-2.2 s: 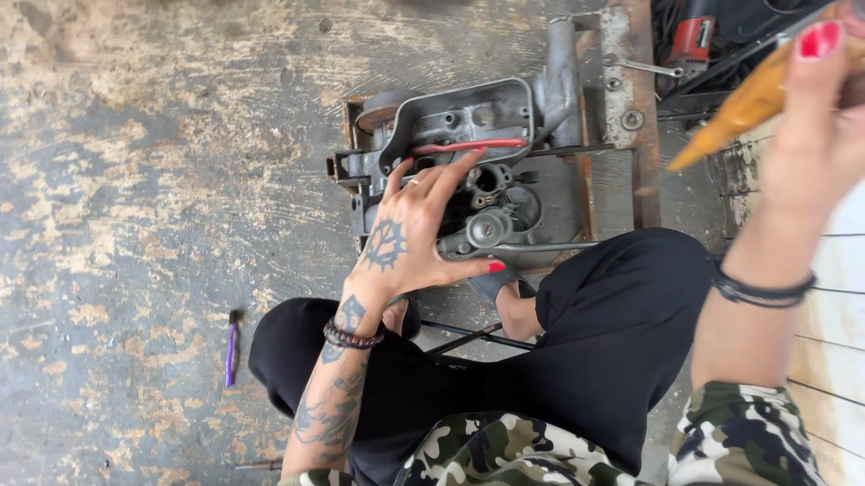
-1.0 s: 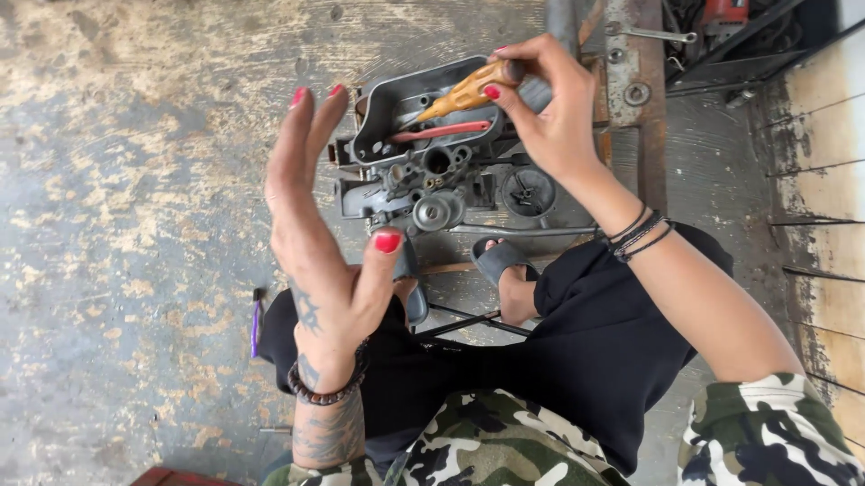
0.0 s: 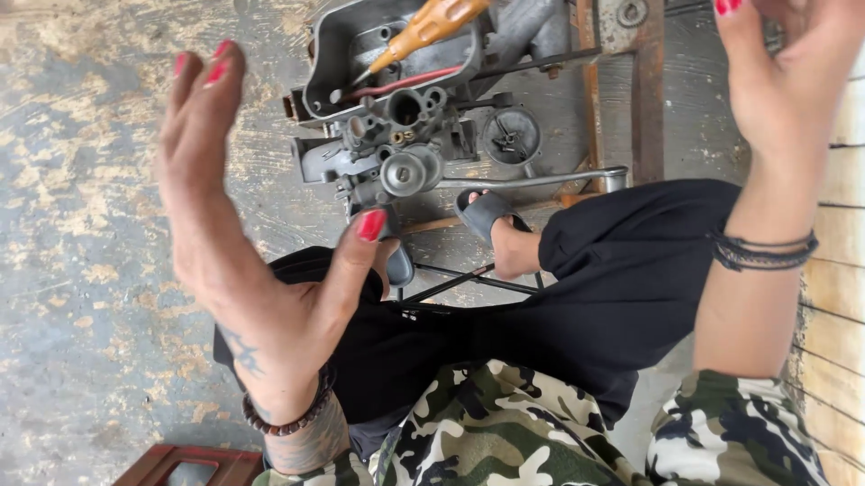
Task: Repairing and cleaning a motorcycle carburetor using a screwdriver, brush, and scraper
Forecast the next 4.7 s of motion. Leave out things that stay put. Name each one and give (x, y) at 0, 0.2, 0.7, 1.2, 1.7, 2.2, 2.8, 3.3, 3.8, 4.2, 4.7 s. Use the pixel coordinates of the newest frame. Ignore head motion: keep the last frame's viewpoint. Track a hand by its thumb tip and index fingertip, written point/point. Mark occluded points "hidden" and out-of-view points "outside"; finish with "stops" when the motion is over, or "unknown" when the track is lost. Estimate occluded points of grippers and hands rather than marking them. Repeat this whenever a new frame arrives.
orange-handled screwdriver: (422, 28) (422, 28) (422, 28) (422, 28) (422, 28) (422, 28) (409, 14) outside outside (672, 29) (489, 117)
red-handled wire brush: (401, 84) (401, 84) (401, 84) (401, 84) (401, 84) (401, 84) (401, 84) (401, 84) (403, 82) (363, 54) (225, 65)
left hand: (368, 208)/(219, 79) (360, 206)/(223, 83) (347, 166)/(204, 70) (314, 169)/(234, 106) (119, 94)/(154, 88) (105, 94)/(182, 102) (416, 207)/(362, 56) (350, 182)/(377, 61) (362, 83)/(376, 70) (351, 63)/(361, 57) (236, 75)/(266, 88)

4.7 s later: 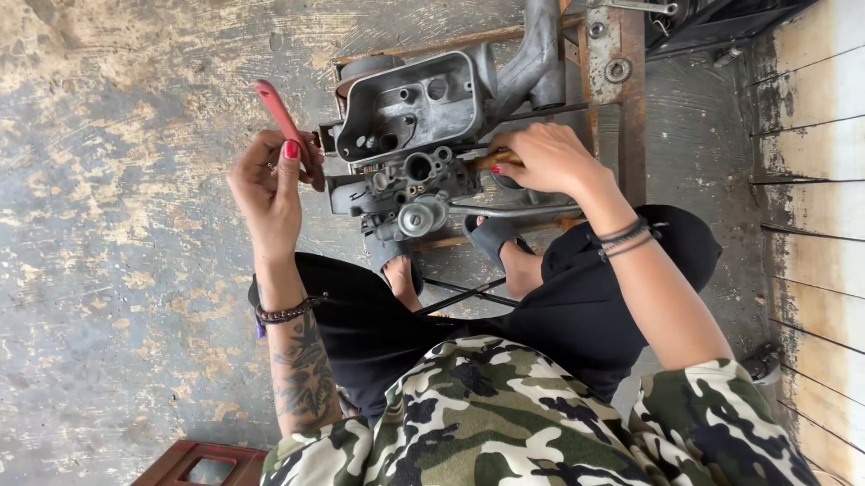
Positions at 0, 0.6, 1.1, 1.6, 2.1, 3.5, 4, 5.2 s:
orange-handled screwdriver: (492, 161) (485, 154) (471, 162) stops
red-handled wire brush: (288, 131) (267, 166) (214, 191) (584, 123) (631, 170) (483, 230) (487, 224) (468, 59)
left hand: (295, 139)/(316, 145) (263, 174)/(287, 169) (209, 187)/(208, 165) (554, 181)/(528, 146) (403, 253)/(426, 152) (469, 228)/(374, 165) (433, 212)/(375, 151) (402, 241)/(387, 166)
right hand: (502, 169)/(496, 152) (497, 176)/(490, 157) (510, 178)/(508, 152) (559, 179)/(587, 129) (612, 195)/(620, 177) (450, 217)/(452, 169) (454, 245)/(475, 162) (441, 77)/(451, 80)

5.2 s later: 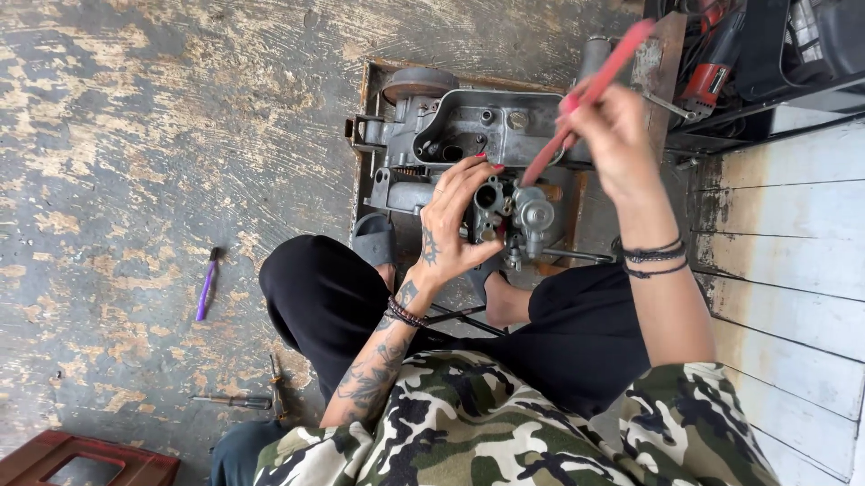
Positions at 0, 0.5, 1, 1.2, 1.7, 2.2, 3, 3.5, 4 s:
red-handled wire brush: (585, 103) (602, 171) (694, 170) (624, 191) (656, 218) (591, 308) (490, 303) (483, 270) (488, 266)
grey metal carburetor: (514, 213) (508, 213) (512, 217) (514, 211) (508, 204) (512, 195) (515, 197) (526, 194) (529, 198)
left hand: (508, 247)/(497, 174) (504, 230)/(499, 174) (502, 230)/(498, 171) (498, 229)/(497, 170) (505, 228)/(485, 171) (494, 258)/(506, 162) (518, 216)/(531, 167) (503, 222)/(537, 165) (492, 221)/(534, 167)
right hand: (564, 110)/(568, 116) (603, 160)/(598, 161) (683, 163)/(680, 158) (612, 183)/(608, 187) (648, 209)/(639, 210) (602, 314)/(578, 294) (479, 389)/(481, 298) (482, 288)/(475, 277) (493, 279)/(473, 279)

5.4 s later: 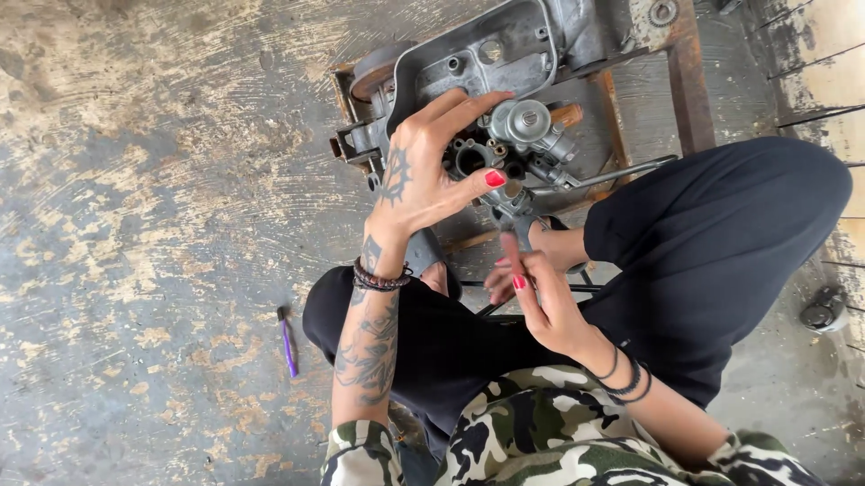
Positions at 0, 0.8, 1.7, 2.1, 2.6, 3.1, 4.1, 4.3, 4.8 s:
red-handled wire brush: (515, 263) (541, 232) (526, 237) (520, 232) (516, 234) (526, 228) (531, 224) (505, 243) (533, 263)
left hand: (508, 173)/(510, 96) (528, 187)/(500, 101) (530, 184)/(526, 100) (528, 183)/(527, 101) (531, 220)/(521, 89) (527, 215)/(524, 89) (521, 220)/(518, 96) stops
right hand: (517, 280)/(509, 277) (544, 234)/(528, 249) (527, 239)/(511, 258) (529, 235)/(514, 254) (521, 235)/(509, 255) (524, 234)/(512, 263) (526, 236)/(509, 260) (512, 246)/(496, 259) (536, 268)/(522, 294)

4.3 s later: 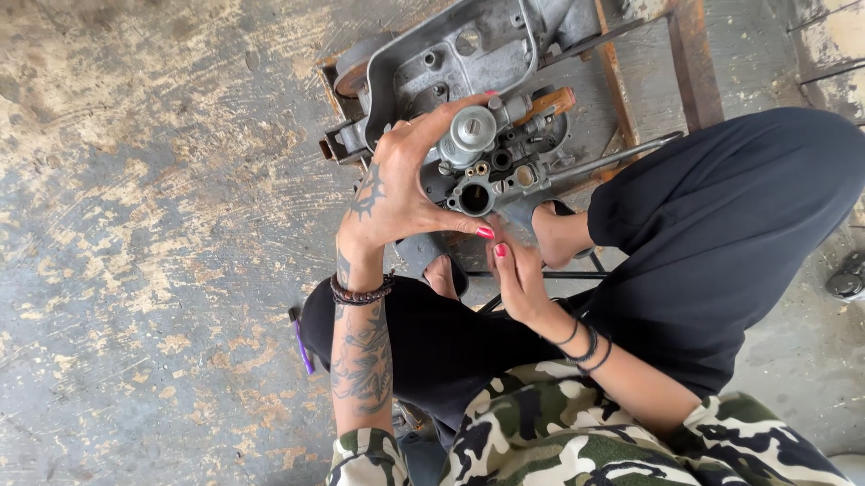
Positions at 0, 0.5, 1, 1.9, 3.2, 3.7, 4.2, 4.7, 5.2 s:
red-handled wire brush: (499, 243) (529, 261) (566, 232) (604, 52) (548, 67) (608, 52) outside (570, 142) (632, 113)
grey metal carburetor: (488, 155) (489, 159) (490, 154) (490, 141) (494, 170) (489, 163) (479, 170) (483, 168) (492, 174)
left hand: (500, 236)/(491, 101) (506, 235)/(492, 97) (508, 231)/(494, 101) (511, 208)/(489, 104) (524, 214)/(500, 106) (513, 218)/(495, 100) (516, 226)/(461, 78) (513, 227)/(474, 112) (520, 222)/(480, 125)
right hand: (505, 247)/(491, 258) (532, 268)/(520, 294) (570, 240)/(542, 245) (585, 82)/(605, 48) (527, 55)/(549, 59) (537, 105)/(560, 90) outside (559, 146)/(565, 141) (644, 135)/(632, 119)

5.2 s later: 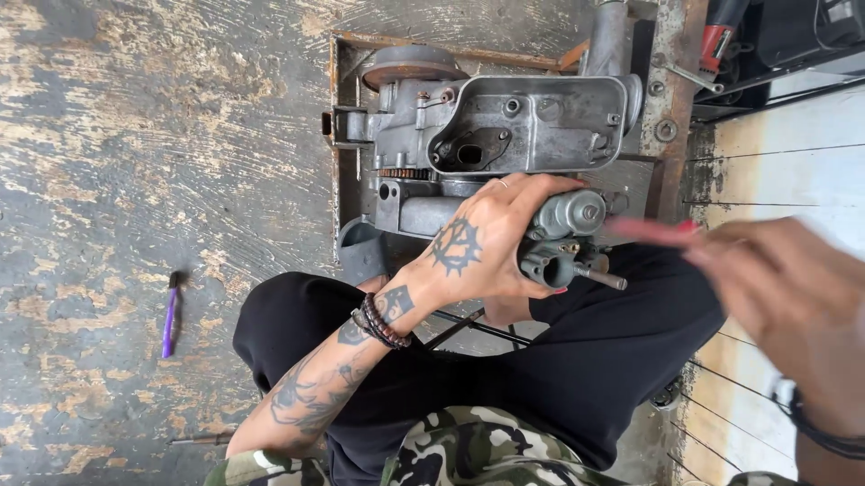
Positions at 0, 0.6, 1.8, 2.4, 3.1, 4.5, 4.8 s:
red-handled wire brush: (696, 239) (680, 236) (520, 300) (511, 317) (505, 299) (514, 325) (481, 340)
left hand: (566, 290)/(577, 191) (579, 298)/(581, 193) (573, 227)/(604, 184) (575, 223)/(604, 187) (581, 239)/(607, 182) (579, 256)/(607, 180) (572, 240)/(597, 174)
right hand: (697, 260)/(696, 244) (667, 237)/(680, 232) (530, 296)/(519, 289) (520, 320)/(506, 322) (508, 305)/(493, 291) (519, 335)/(514, 367) (486, 349)/(488, 375)

